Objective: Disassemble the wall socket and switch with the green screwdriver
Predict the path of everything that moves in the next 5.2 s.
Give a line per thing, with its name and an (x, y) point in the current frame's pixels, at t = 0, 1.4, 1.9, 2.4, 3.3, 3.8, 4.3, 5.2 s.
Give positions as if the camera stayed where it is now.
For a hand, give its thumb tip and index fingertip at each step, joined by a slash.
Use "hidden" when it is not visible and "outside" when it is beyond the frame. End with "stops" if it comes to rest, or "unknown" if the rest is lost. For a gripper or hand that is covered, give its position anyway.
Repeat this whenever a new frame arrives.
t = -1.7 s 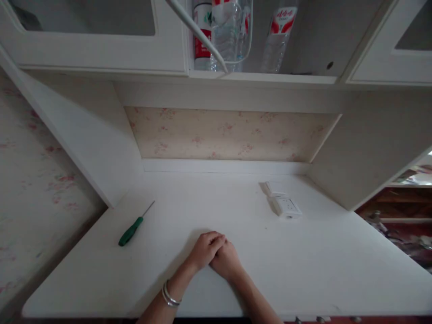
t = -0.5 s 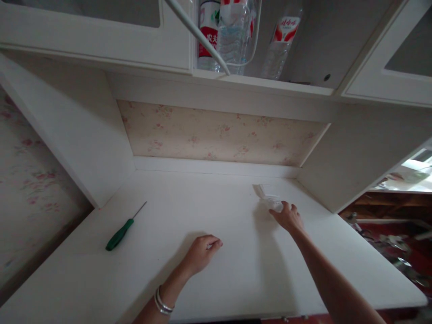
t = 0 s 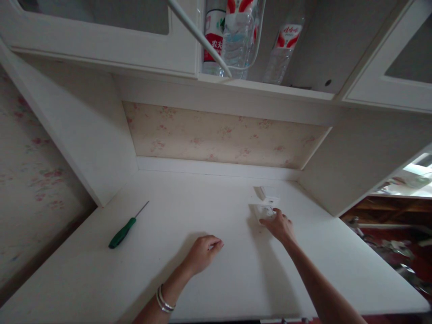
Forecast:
green-handled screwdriver: (126, 229) (126, 229) (126, 229) (126, 229) (171, 239) (252, 235) (245, 219) (237, 214)
white socket cover frame: (266, 212) (217, 224) (176, 193) (152, 183) (147, 182) stops
black and white socket module: (267, 212) (228, 233) (227, 232) (225, 230) (221, 229) (221, 229) (218, 233) (218, 234)
white socket back box: (264, 217) (225, 246) (225, 240) (223, 238) (221, 236) (221, 236) (219, 246) (218, 244)
left hand: (223, 243)/(224, 251) (217, 236)/(206, 217) (180, 199)/(171, 190) (155, 187)/(147, 182) (177, 230)/(176, 244) (226, 242)/(236, 252) (220, 247)/(215, 221) (220, 247)/(214, 222)
right hand: (263, 220)/(274, 211) (235, 245)/(234, 234) (237, 243)/(233, 234) (236, 241)/(233, 233) (219, 272)/(216, 254) (253, 238)/(257, 228) (254, 196)/(248, 209) (239, 195)/(239, 205)

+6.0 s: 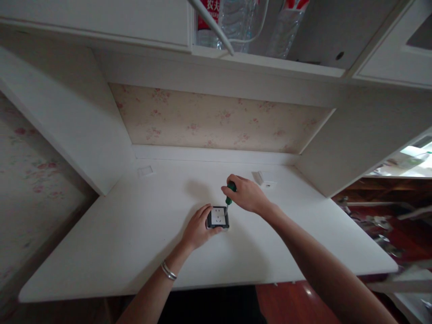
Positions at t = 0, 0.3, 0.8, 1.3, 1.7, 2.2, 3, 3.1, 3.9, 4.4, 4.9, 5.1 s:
right hand: (225, 187)/(228, 186) (230, 194)/(229, 190) (228, 198)/(227, 192) (229, 197)/(227, 192) (233, 197)/(228, 190) (224, 188)/(225, 185) (229, 186)/(222, 184) (229, 195)/(217, 188) (230, 196)/(224, 190) (231, 195)/(221, 189) (229, 189)/(229, 190) (230, 198)/(226, 190)

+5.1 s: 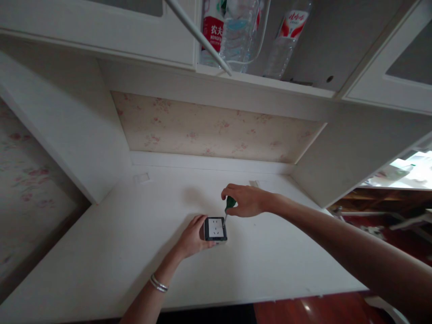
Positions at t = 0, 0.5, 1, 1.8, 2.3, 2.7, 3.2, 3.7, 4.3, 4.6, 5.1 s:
green-handled screwdriver: (229, 204) (229, 207) (229, 211) (231, 213) (218, 211) (216, 213) (212, 215) (211, 215) (210, 210) (211, 214) (213, 215)
right hand: (229, 210)/(224, 202) (229, 207)/(221, 204) (225, 207)/(226, 207) (234, 212)/(221, 205) (222, 209)/(217, 207) (216, 210)/(216, 208) (207, 208)/(207, 203) (206, 205)/(202, 203) (205, 213)/(199, 206) (210, 214)/(197, 212) (206, 208)/(209, 206)

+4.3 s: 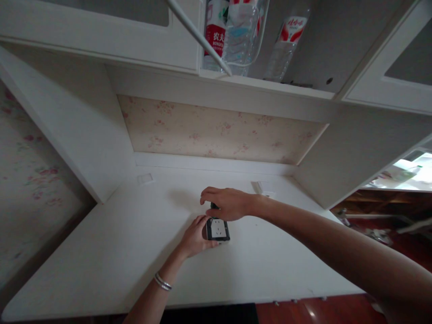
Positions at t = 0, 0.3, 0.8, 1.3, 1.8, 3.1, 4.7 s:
right hand: (208, 210)/(202, 205) (214, 212)/(201, 209) (210, 206)/(212, 205) (211, 204)/(202, 200) (207, 211)/(206, 202) (208, 217)/(201, 207) (214, 211)/(204, 204)

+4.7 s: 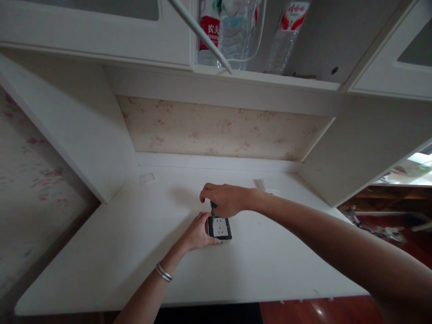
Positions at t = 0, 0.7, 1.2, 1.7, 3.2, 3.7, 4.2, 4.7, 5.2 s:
green-handled screwdriver: (213, 209) (222, 193) (245, 222) (246, 240) stops
black and white socket module: (220, 228) (220, 226) (220, 216) (219, 218) (213, 214) (212, 215) (211, 217) (209, 216) (208, 216)
left hand: (219, 244)/(214, 217) (218, 242)/(215, 217) (219, 231)/(211, 206) (219, 233)/(210, 206) (205, 217)/(205, 210) (207, 219)/(207, 215) (206, 218)/(205, 215) stops
right hand: (212, 211)/(203, 203) (227, 192)/(221, 189) (247, 228)/(245, 223) (236, 218)/(231, 215) (224, 213)/(220, 209) (222, 215)/(219, 212) (221, 216)/(219, 213) (220, 216)/(219, 211) (214, 217)/(213, 213)

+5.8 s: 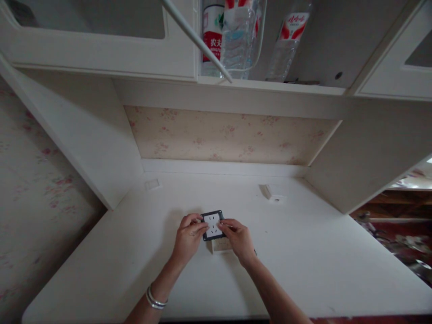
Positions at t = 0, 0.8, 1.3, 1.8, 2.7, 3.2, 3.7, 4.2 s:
black and white socket module: (213, 225) (219, 229) (209, 215) (200, 220) (163, 195) (169, 181) stops
white socket back box: (221, 245) (221, 245) (221, 245) (221, 245) (221, 245) (218, 233) (218, 233) (198, 183)
small metal screw: hidden hidden hidden hidden (175, 198) (175, 182) stops
left hand: (208, 226)/(208, 225) (177, 194)/(177, 189) (201, 218)/(205, 218) (195, 221)/(197, 223) (161, 199)/(162, 199) (166, 185)/(163, 188) (159, 182)/(158, 185) (157, 190)/(157, 186)
right hand: (220, 224)/(220, 223) (227, 229)/(225, 227) (217, 213)/(215, 212) (210, 218)/(203, 220) (182, 207)/(177, 203) (221, 240)/(216, 242) (231, 249)/(223, 250) (203, 189)/(202, 193)

